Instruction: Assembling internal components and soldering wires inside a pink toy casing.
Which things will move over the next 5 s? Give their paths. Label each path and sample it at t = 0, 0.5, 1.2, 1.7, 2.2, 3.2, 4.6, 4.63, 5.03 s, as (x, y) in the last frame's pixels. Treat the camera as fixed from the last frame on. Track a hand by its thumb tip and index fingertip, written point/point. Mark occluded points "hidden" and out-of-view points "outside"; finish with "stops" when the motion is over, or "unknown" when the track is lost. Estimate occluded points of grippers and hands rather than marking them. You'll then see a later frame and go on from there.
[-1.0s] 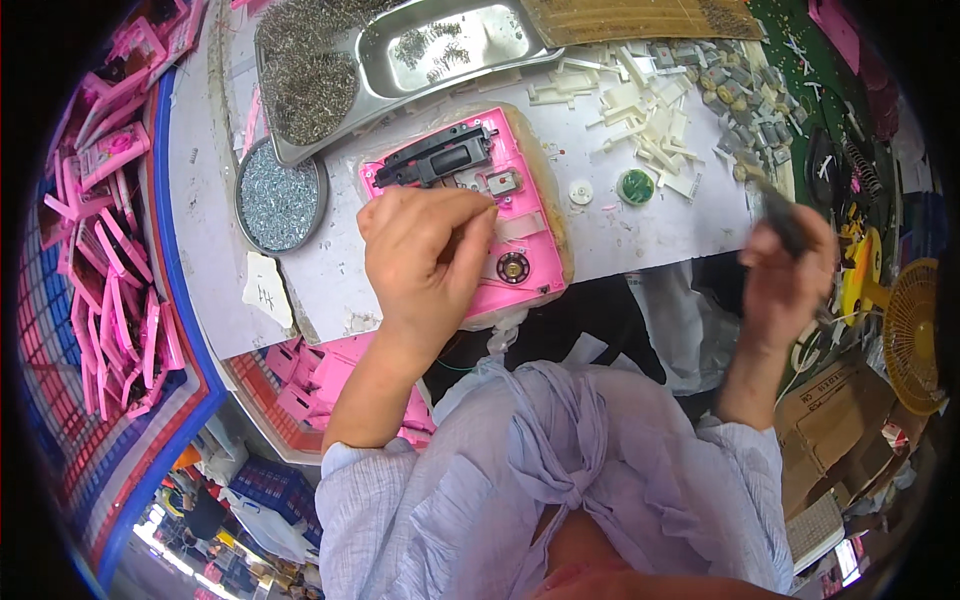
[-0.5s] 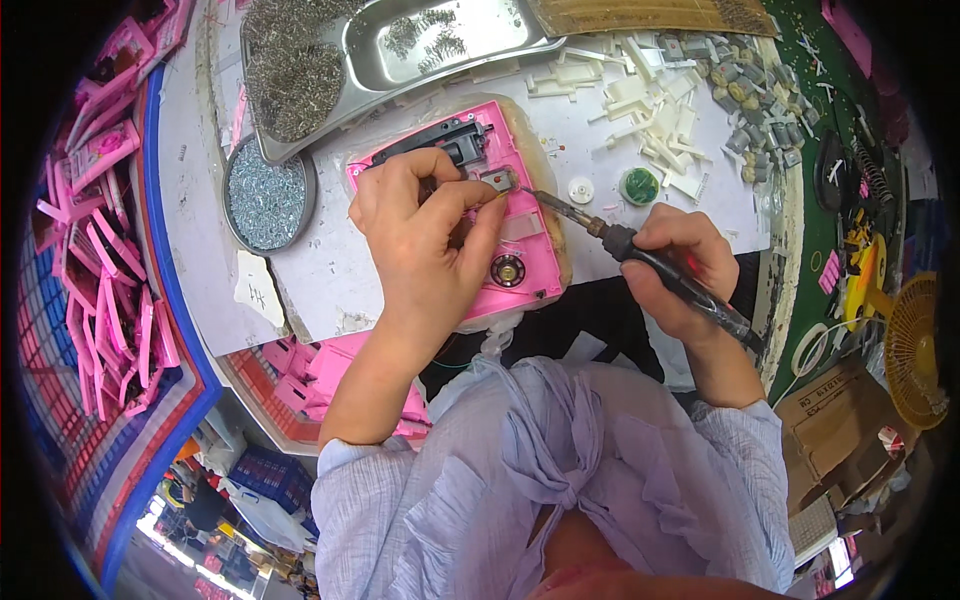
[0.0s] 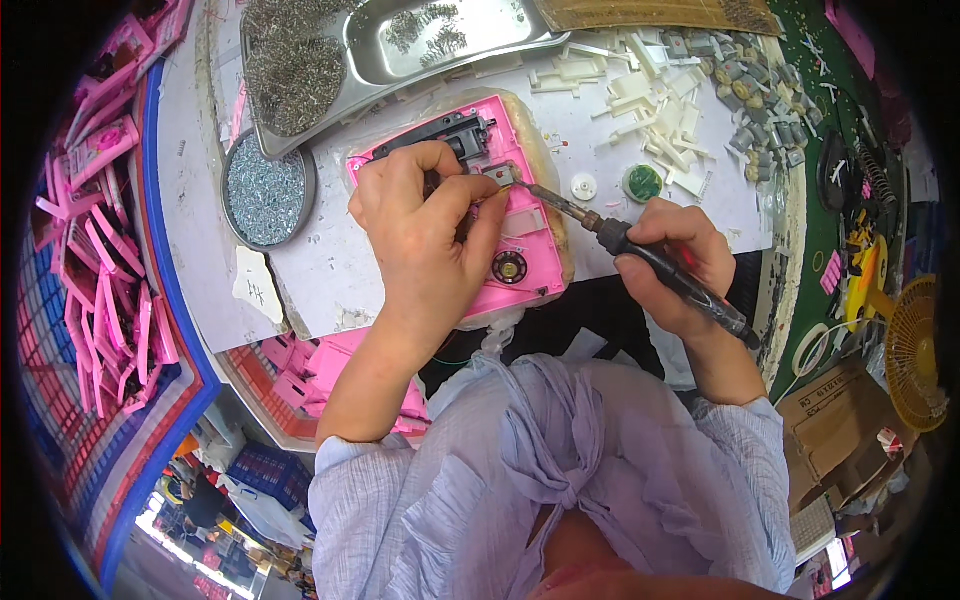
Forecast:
black soldering iron: (645, 258) (637, 270) (657, 259) (638, 245) (629, 241) (656, 248) (467, 134) (457, 128) (454, 132)
left hand: (490, 201)/(484, 189) (496, 199)/(487, 194) (494, 198)/(487, 189) (491, 191)/(489, 181) (493, 187)/(485, 183) (494, 187)/(483, 181) (421, 174)/(420, 165) stops
right hand: (614, 265)/(634, 231) (609, 274)/(630, 255) (627, 267)/(658, 241) (609, 253)/(635, 224) (598, 246)/(621, 219) (622, 249)/(650, 227) (448, 182)/(435, 112) (436, 180)/(419, 112) (435, 163)/(409, 106)

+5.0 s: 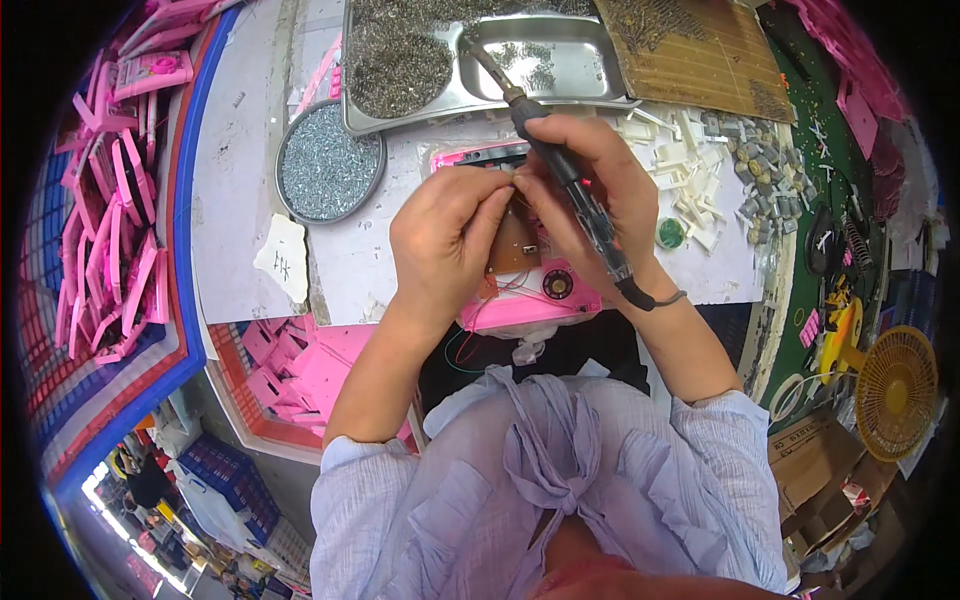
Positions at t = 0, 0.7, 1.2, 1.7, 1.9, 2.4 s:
black soldering iron: (557, 156) (568, 164) (668, 260) (627, 267) stops
left hand: (502, 189)/(502, 178) (508, 195)/(505, 193) stops
right hand: (527, 178)/(533, 124) (533, 186)/(541, 136) (638, 267)/(671, 228) (604, 266)/(618, 242) (603, 263)/(614, 240) (604, 267)/(610, 250)

